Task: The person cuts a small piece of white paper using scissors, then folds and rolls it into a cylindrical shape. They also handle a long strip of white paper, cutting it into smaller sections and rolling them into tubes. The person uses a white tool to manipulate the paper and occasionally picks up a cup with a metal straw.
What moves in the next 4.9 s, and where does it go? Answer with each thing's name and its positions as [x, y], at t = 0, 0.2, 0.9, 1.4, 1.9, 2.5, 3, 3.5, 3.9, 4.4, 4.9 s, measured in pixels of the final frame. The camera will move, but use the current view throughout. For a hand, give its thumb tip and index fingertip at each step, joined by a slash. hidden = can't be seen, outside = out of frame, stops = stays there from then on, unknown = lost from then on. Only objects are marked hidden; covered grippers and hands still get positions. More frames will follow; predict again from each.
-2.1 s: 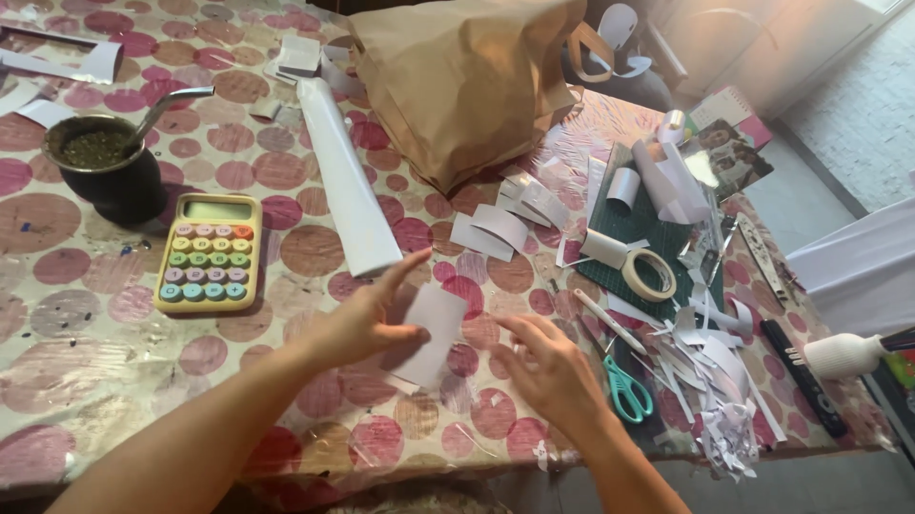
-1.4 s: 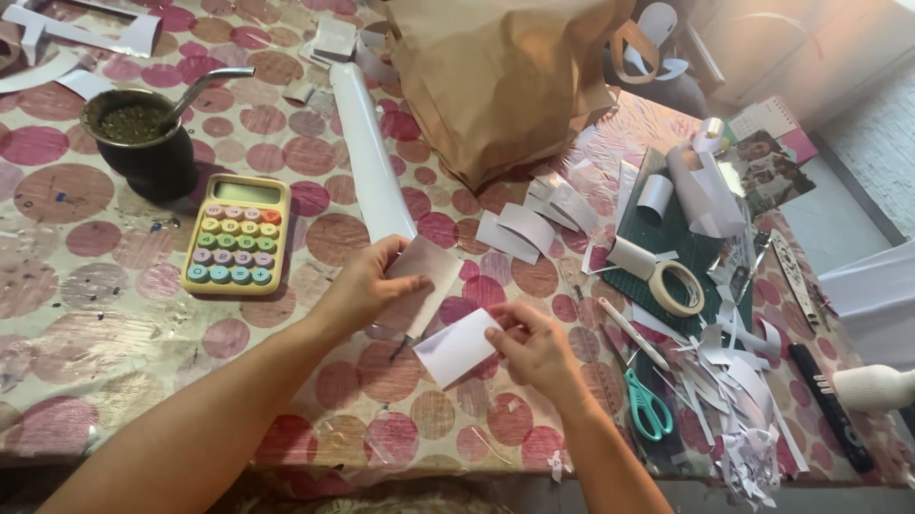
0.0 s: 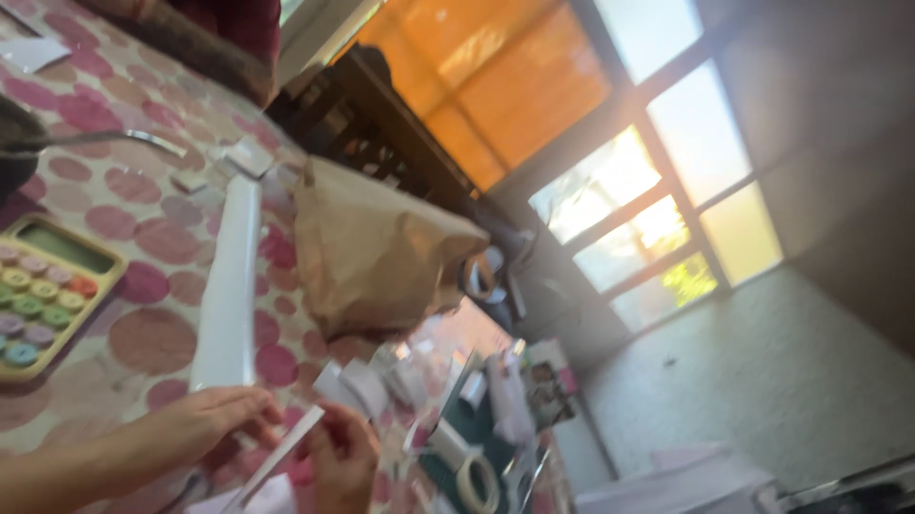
glossy white backing paper piece: [282, 453] [261, 500] [236, 505] [234, 501] [235, 502] [250, 425] [172, 369] stops
clear adhesive film: hidden hidden hidden hidden hidden [285, 452] [351, 447] [304, 481] outside outside outside
left hand: [267, 400]/[278, 423] [276, 462]/[288, 455] [273, 463]/[284, 452] [271, 455]/[286, 442] [276, 448]/[289, 441] [242, 382]/[245, 392] [185, 302]/[185, 292] [218, 495]/[256, 450] outside outside outside
right hand: [310, 421]/[317, 408] [313, 440]/[306, 430] [295, 436]/[295, 420] [290, 436]/[299, 420] [290, 441]/[292, 431] [306, 463]/[300, 467] [406, 434]/[408, 442] [354, 459]/[355, 458] [302, 479]/[303, 474] [293, 479]/[294, 475] [287, 478]/[292, 473]

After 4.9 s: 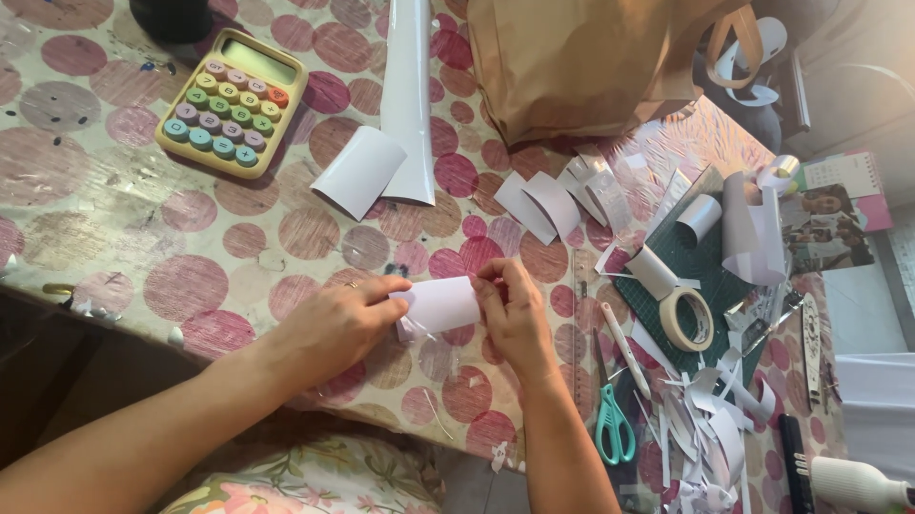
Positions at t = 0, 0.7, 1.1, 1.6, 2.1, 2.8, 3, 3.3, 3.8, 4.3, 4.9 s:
white rectangular sticker card: [437, 306] [436, 306] [439, 306] [421, 323] [435, 363] [423, 352] [423, 345] [423, 347] [421, 348] [417, 348] [414, 347]
clear plastic ruler: [582, 351] [582, 351] [582, 351] [582, 351] [598, 366] [561, 401] [496, 432] [476, 375] [482, 363] [477, 358] [458, 387]
left hand: [386, 316]/[404, 309] [389, 319]/[402, 313] [395, 321]/[405, 314] [390, 359]/[399, 339] [407, 412]/[414, 398] [403, 448]/[416, 389] [401, 440]/[414, 384] [400, 434]/[408, 388] [401, 431]/[408, 387] [399, 432]/[408, 387] [350, 428]/[346, 398]
right hand: [474, 281]/[480, 278] [465, 282]/[472, 277] [483, 275]/[484, 266] [472, 289]/[479, 283] [573, 323]/[583, 324] [546, 363]/[542, 350] [455, 398]/[448, 368] [457, 369]/[454, 342] [457, 354]/[453, 331] [451, 348]/[446, 326] [436, 379]/[427, 362]

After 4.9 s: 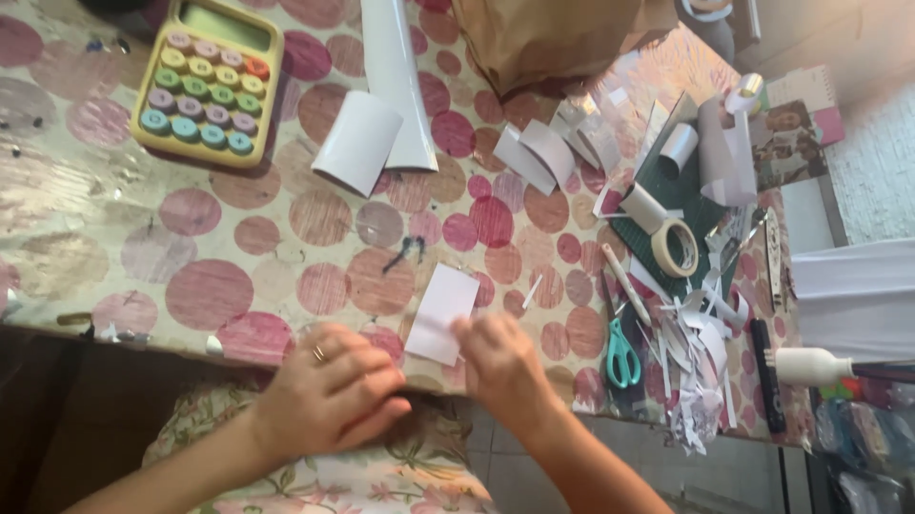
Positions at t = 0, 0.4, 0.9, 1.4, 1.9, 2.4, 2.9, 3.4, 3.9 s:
clear plastic ruler: [493, 347] [480, 351] [474, 365] [485, 355] [491, 336] [497, 316] [503, 302] [495, 307] [494, 322]
left hand: [409, 404]/[398, 377] [388, 377]/[383, 354] [371, 361]/[369, 340] stops
right hand: [465, 340]/[454, 326] [467, 349]/[450, 335] [452, 360]/[443, 346] [462, 343]/[453, 327] [479, 329]/[462, 311] [482, 314]/[464, 300] [480, 296]/[469, 283] [480, 305]/[467, 291] [476, 318]/[464, 302]

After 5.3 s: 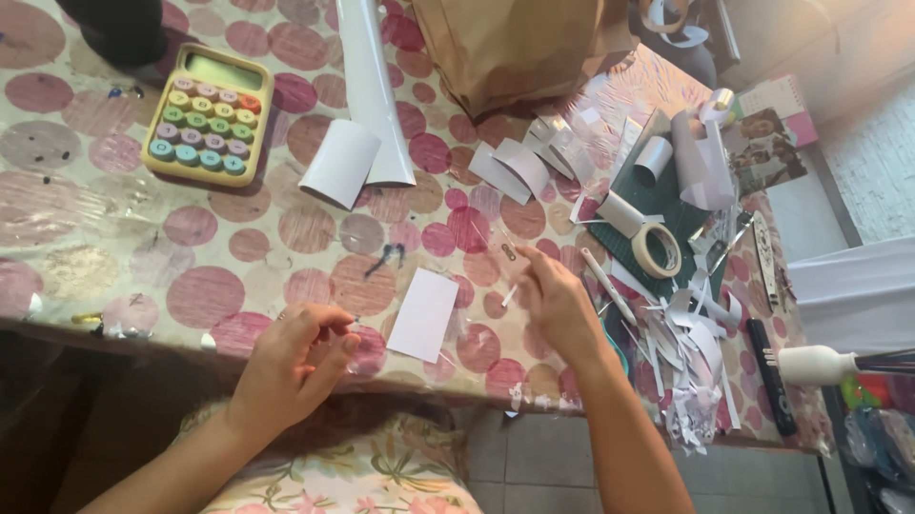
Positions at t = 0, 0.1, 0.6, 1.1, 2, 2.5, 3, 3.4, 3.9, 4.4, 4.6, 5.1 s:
white rectangular sticker card: [423, 314] [423, 314] [419, 319] [432, 333] [490, 234] [484, 252] [491, 264] [485, 263] [477, 227] [470, 173] [463, 164] [453, 236]
clear plastic ruler: [538, 293] [544, 286] [544, 266] stops
thin white sticker liner: hidden hidden hidden hidden hidden hidden hidden [499, 229] [498, 214] [500, 205] [506, 202] [581, 269]
left hand: [352, 347]/[350, 328] [361, 352]/[355, 329] [361, 352]/[354, 333] [375, 353]/[375, 326] [494, 228]/[508, 213] [495, 239]/[506, 229] [508, 236]/[507, 237] [495, 216]/[491, 236] [475, 188]/[476, 205] [438, 148]/[443, 163] [427, 133]/[431, 149] [450, 194]/[446, 204]
right hand: [521, 280]/[513, 258] [530, 274]/[526, 246] [445, 299]/[446, 286] [473, 310]/[468, 308] [520, 205]/[524, 193] [518, 226]/[515, 221] [512, 229]/[519, 227] [503, 238]/[508, 236] [509, 238]/[513, 237] [522, 239]/[524, 236] [533, 237]/[537, 235] [603, 225]/[619, 229]

